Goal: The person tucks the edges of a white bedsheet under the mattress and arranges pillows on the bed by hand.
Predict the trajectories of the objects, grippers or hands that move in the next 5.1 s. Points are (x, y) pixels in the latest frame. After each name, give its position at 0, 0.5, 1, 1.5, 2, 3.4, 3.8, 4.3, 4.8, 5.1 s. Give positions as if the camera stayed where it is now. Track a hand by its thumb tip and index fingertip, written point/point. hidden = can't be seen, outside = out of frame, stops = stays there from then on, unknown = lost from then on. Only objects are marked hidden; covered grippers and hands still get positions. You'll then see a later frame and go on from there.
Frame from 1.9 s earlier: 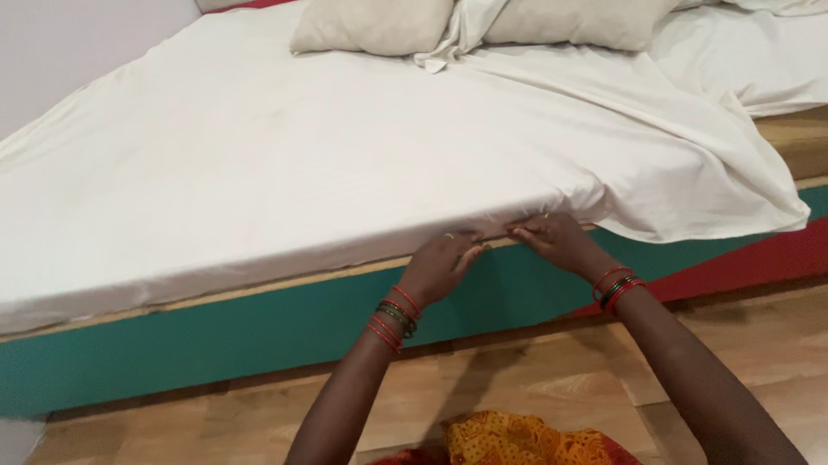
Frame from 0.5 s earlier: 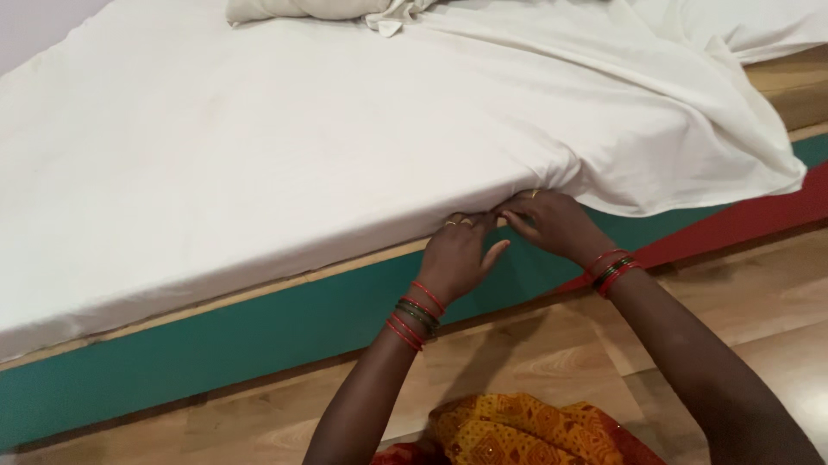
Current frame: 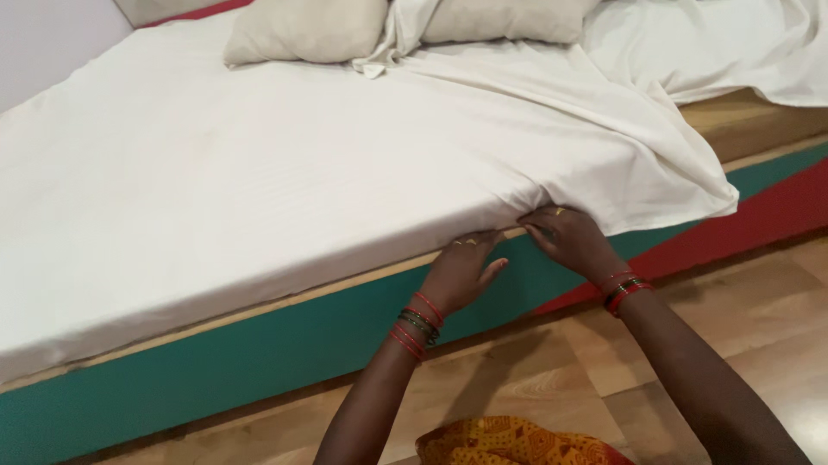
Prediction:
white bedsheet: (382, 142) (396, 136) (406, 137) (399, 141) (405, 141) (416, 140) (393, 144) (388, 153) stops
left hand: (505, 259)/(500, 228) (482, 238)/(480, 209) (478, 251)/(469, 198) (518, 258)/(522, 229) (543, 252)/(538, 220) (485, 266)/(481, 235) (482, 269)/(486, 237) (446, 278)/(451, 250) (416, 281)/(424, 257) (429, 275)/(426, 261)
right hand: (528, 228)/(524, 221) (573, 182)/(587, 163) (577, 175)/(588, 179) (543, 243)/(535, 233) (548, 224)/(549, 220) (502, 246)/(490, 231) (496, 260)/(493, 227) (470, 274)/(458, 247) (467, 264)/(456, 240) (459, 273)/(446, 247)

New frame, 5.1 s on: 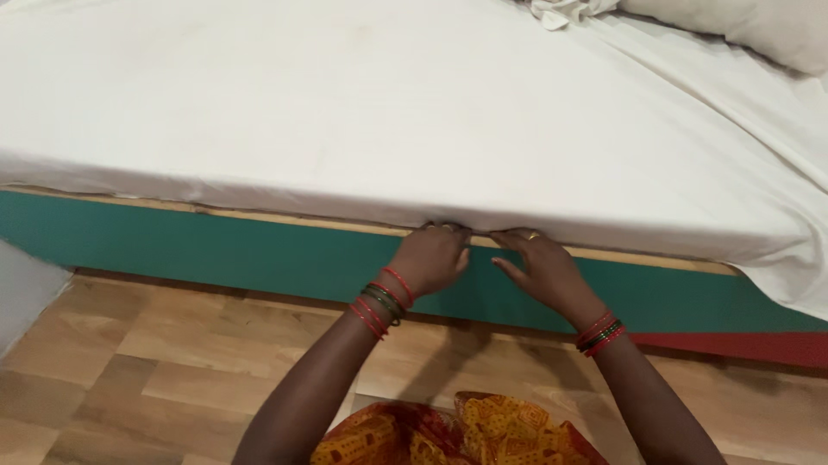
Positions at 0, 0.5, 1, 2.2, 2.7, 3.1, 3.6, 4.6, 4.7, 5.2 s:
white bedsheet: (472, 116) (469, 128) (481, 114) (530, 121) (562, 121) (564, 128) (582, 132) (547, 129) (542, 128) (576, 139)
left hand: (464, 253)/(466, 238) (458, 220)/(461, 211) (405, 205)/(408, 185) (572, 242)/(578, 200) (551, 206)/(542, 195) (504, 202)/(501, 204) (483, 202)/(482, 202) (682, 258)/(684, 256) (683, 257)/(684, 254) (678, 251)/(675, 249)
right hand: (496, 263)/(493, 232) (506, 245)/(502, 216) (642, 236)/(665, 199) (590, 246)/(590, 206) outside/(820, 183) (755, 210)/(774, 199) (804, 263)/outside (701, 281)/(734, 266) (701, 277)/(733, 261) outside

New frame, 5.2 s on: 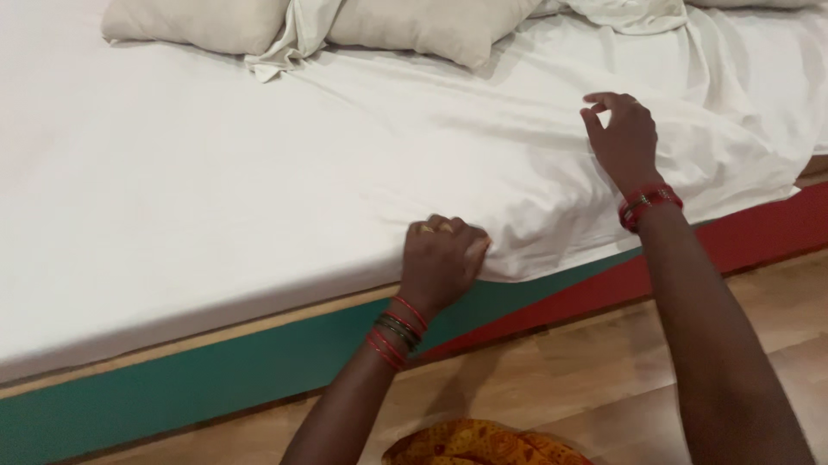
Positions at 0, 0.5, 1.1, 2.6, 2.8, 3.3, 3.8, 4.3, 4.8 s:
white bedsheet: (362, 161) (398, 159) (414, 141) (406, 161) (402, 157) (397, 158) (401, 156) (393, 157) (385, 162)
left hand: (480, 244)/(479, 242) (512, 224)/(493, 194) (509, 221)/(489, 184) (478, 285)/(486, 267) (473, 286)/(477, 271) (503, 283)/(476, 275) (465, 291)/(445, 274) (462, 302)/(447, 275) (437, 303)/(420, 278)
right hand: (585, 112)/(588, 103) (574, 119)/(587, 125) (582, 104)/(596, 98) (563, 248)/(564, 244) (564, 250)/(566, 246) (517, 295)/(506, 261) (497, 302)/(494, 258) (471, 278)/(475, 263) (451, 312)/(440, 267)

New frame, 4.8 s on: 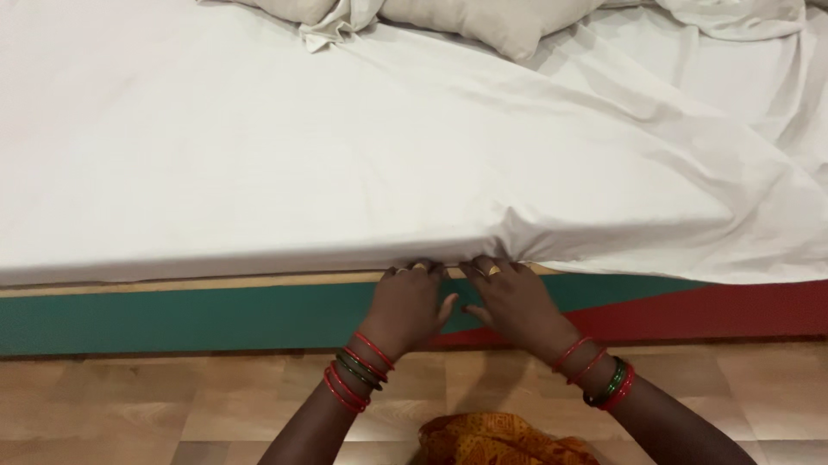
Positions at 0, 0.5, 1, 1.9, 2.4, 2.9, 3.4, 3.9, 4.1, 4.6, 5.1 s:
white bedsheet: (427, 142) (450, 139) (452, 135) (457, 130) (454, 137) (459, 133) (456, 137) (464, 138) (472, 138) (490, 139) (512, 133)
left hand: (453, 297)/(441, 268) (482, 287)/(472, 268) (553, 280)/(543, 255) (597, 284)/(593, 251) (612, 280)/(605, 252) (594, 284)/(601, 246) (580, 284)/(556, 251) (563, 262)/(550, 254) (553, 283)/(536, 274) (577, 279)/(557, 275) (658, 267)/(664, 231)
right hand: (468, 309)/(464, 260) (504, 286)/(505, 255) (565, 289)/(567, 253) (626, 279)/(622, 249) (628, 286)/(624, 247) (618, 282)/(616, 244) (596, 283)/(599, 243) (620, 264)/(619, 248) (648, 269)/(654, 250) (654, 278)/(659, 252) outside

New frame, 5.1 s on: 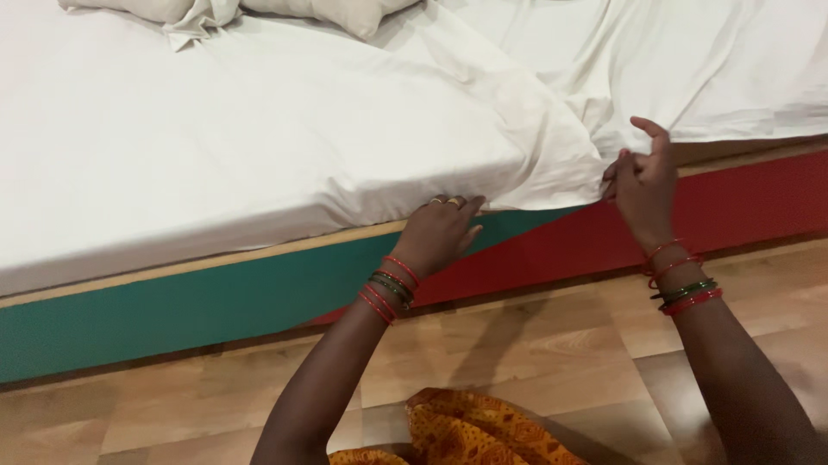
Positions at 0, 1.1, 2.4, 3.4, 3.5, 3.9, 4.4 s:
white bedsheet: (330, 123) (350, 114) (353, 125) (338, 120) (338, 116) (345, 122) (326, 129)
left hand: (478, 229)/(480, 197) (477, 227)/(487, 202) (464, 258)/(454, 226) (439, 254)/(435, 229) (444, 256)/(437, 229) (450, 264)/(449, 231) (399, 265)/(396, 231)
right hand: (618, 150)/(629, 126) (660, 149)/(665, 140) (511, 227)/(508, 211) (469, 238)/(472, 212) (465, 248)/(472, 214) (462, 235)/(469, 222) (436, 240)/(445, 225)

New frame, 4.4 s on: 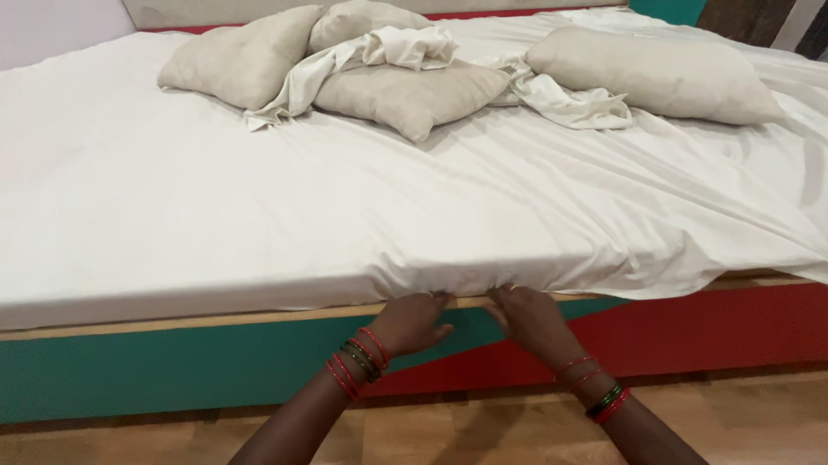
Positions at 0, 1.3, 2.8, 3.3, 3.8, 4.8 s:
white bedsheet: (395, 200) (390, 194) (372, 189) stops
left hand: (448, 330)/(445, 297) (421, 320)/(418, 292) (378, 331)/(356, 314) (376, 248)/(375, 234) (385, 247)/(370, 226) (421, 256)/(406, 221)
right hand: (483, 310)/(492, 296) (446, 313)/(450, 283) (385, 333)/(380, 289) (446, 266)/(443, 243) (547, 229)/(556, 214) (534, 178)/(545, 175)

